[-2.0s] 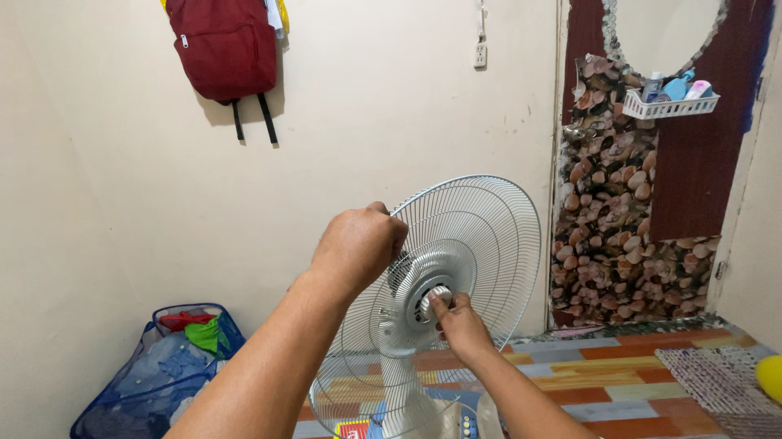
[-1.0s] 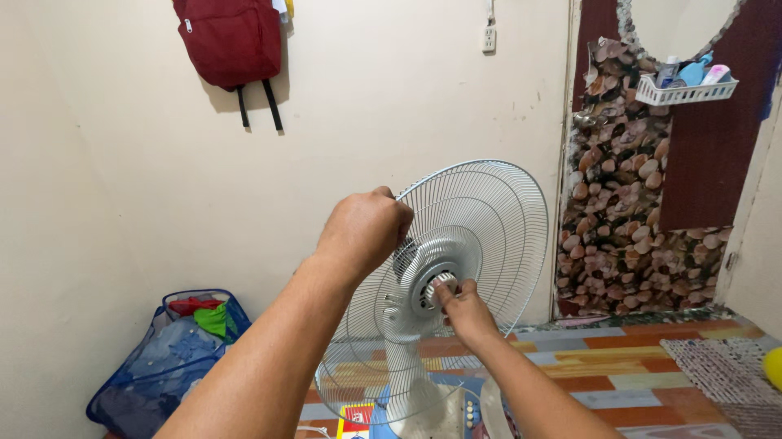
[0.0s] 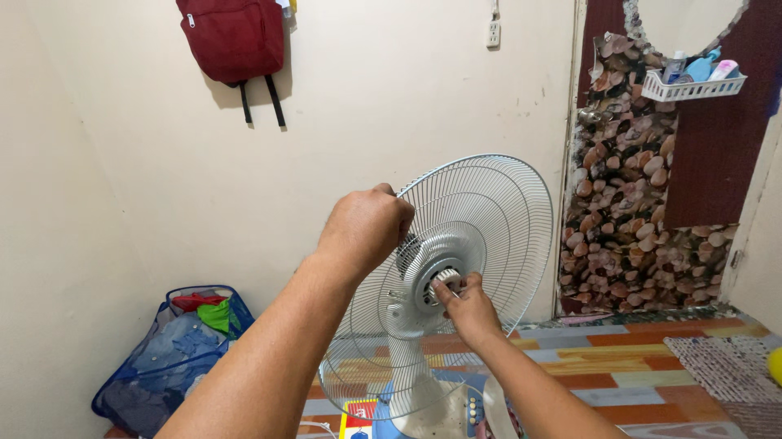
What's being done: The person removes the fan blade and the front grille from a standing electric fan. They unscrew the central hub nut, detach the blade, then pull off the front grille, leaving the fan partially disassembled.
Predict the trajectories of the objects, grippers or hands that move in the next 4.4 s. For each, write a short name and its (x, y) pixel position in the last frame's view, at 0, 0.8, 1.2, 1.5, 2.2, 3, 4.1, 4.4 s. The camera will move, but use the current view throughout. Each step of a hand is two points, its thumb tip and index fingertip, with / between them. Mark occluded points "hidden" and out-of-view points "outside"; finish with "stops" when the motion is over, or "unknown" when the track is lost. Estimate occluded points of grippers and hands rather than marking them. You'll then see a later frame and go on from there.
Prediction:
right hand: (435, 283)/(459, 284) (435, 280)/(456, 284) (430, 292)/(462, 270) (442, 274)/(451, 287) (438, 278)/(458, 279) (428, 293)/(462, 279) (430, 292)/(462, 277) (442, 275)/(448, 295)

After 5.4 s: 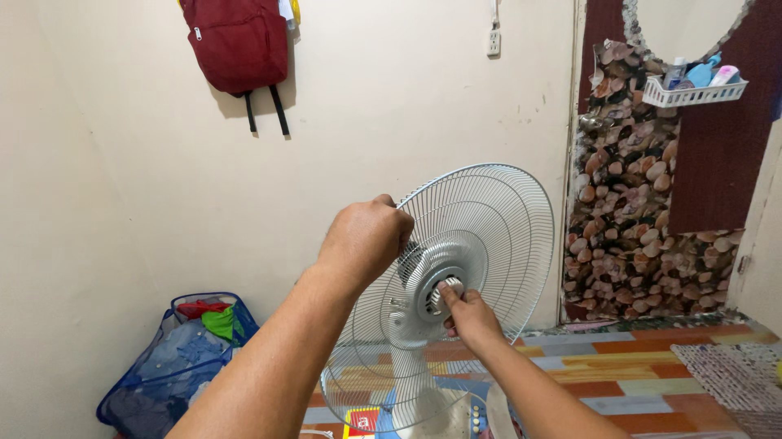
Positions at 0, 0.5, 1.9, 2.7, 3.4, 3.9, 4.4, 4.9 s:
right hand: (442, 285)/(450, 305) (434, 301)/(471, 287) (434, 297)/(477, 286) (436, 288)/(465, 295) (443, 284)/(454, 313) (434, 299)/(467, 286) (441, 286)/(452, 293) (446, 282)/(457, 294)

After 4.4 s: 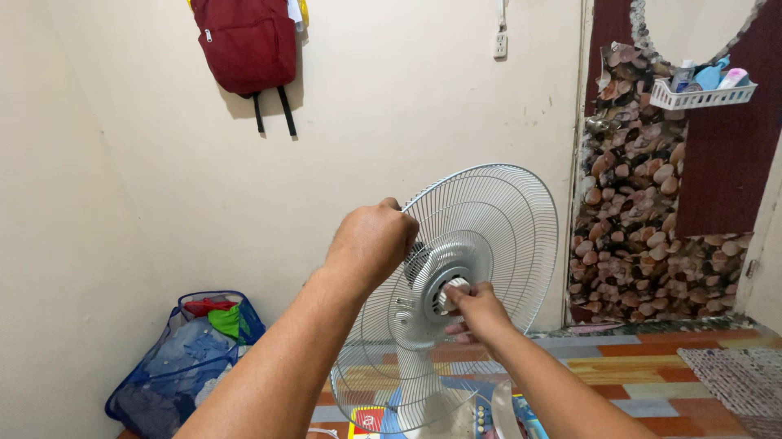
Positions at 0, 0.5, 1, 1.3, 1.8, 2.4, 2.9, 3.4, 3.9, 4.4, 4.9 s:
right hand: (448, 288)/(458, 294) (452, 283)/(462, 296) (441, 302)/(477, 280) (453, 283)/(469, 292) (445, 288)/(466, 295) (454, 281)/(464, 298) (442, 291)/(475, 277) (453, 278)/(462, 291) (449, 282)/(473, 278) (456, 278)/(472, 276) (457, 274)/(471, 279)

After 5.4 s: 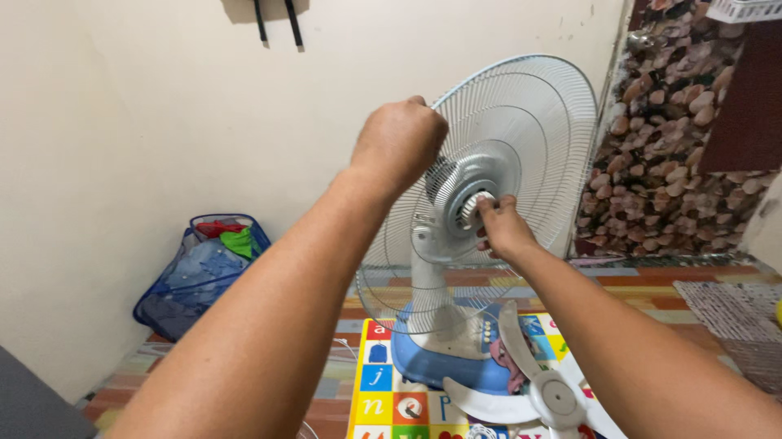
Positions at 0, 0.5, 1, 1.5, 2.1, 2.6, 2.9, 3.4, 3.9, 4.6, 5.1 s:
left hand: (424, 137)/(427, 140) (421, 136)/(423, 140) (423, 135)/(425, 143) (424, 138)/(424, 144) (421, 138)/(420, 146) (419, 143)/(421, 148) (416, 143)/(417, 148) (417, 144)/(418, 150) (413, 144)/(413, 154) (412, 150)/(412, 159) (416, 162)/(418, 168)
right hand: (479, 196)/(491, 206) (480, 194)/(491, 204) (480, 193)/(494, 200) (479, 196)/(493, 202) (478, 195)/(492, 201) (478, 197)/(492, 206) (476, 195)/(480, 214) (472, 195)/(478, 216) (464, 214)/(496, 204) (461, 220)/(490, 207) (462, 210)/(484, 208)

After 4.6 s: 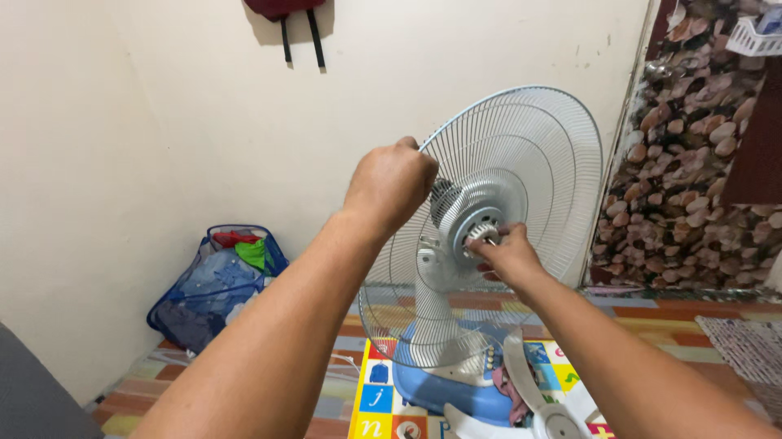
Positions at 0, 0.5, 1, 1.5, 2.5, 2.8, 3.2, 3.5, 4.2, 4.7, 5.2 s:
white ribbed plastic hub nut: (484, 237) (482, 236) (486, 237) (505, 256) (501, 353) (487, 336) (486, 338) (497, 354) (481, 415) stops
left hand: (421, 178)/(421, 186) (424, 189)/(426, 196) (408, 201)/(413, 210) (410, 196)/(413, 206) (414, 194)/(419, 202) (410, 195)/(417, 202) (413, 192)/(425, 177) (423, 195)/(434, 174) (394, 203)/(424, 183) (369, 229)/(397, 194) (364, 249)/(387, 197)
right hand: (469, 245)/(500, 233) (471, 236)/(494, 234) (476, 241)/(498, 238) (502, 254)/(503, 248) (500, 354)/(517, 362) (486, 335)/(504, 346) (484, 339)/(500, 346) (501, 356)/(514, 356) (498, 244)/(473, 264) (482, 243)/(483, 250) (484, 228)/(498, 224)

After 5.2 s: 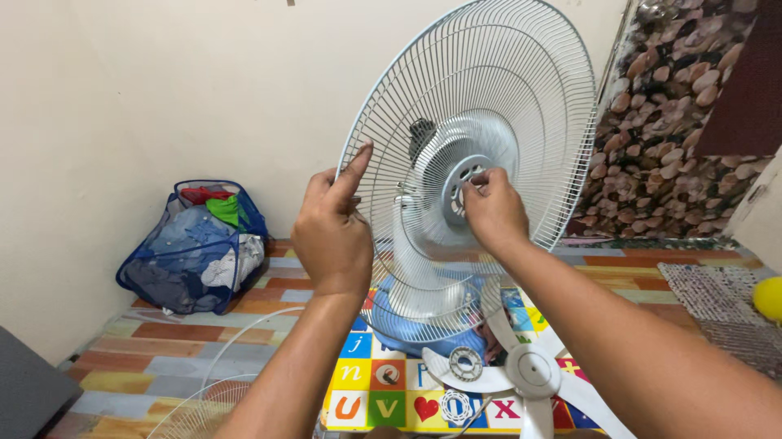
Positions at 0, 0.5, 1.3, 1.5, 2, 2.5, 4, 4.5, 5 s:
pale blue wire fan grille: (468, 189) (478, 219) (500, 274) (505, 300) (516, 403) (509, 427) outside (510, 433) (502, 421)
left hand: (344, 204)/(367, 147) (329, 255)/(338, 193) (344, 280)/(345, 237) (347, 288)/(351, 244) (347, 345)/(360, 310) (394, 357)/(389, 315) (442, 383)/(433, 357) (440, 368)/(437, 351) (437, 230)/(425, 201)
right hand: (467, 184)/(480, 180) (477, 214)/(489, 211) (493, 255)/(468, 210) (506, 270)/(472, 219) (514, 380)/(481, 312) (500, 414)/(479, 357) (484, 293)/(489, 259) (448, 245)/(459, 206) (446, 226)/(458, 194)

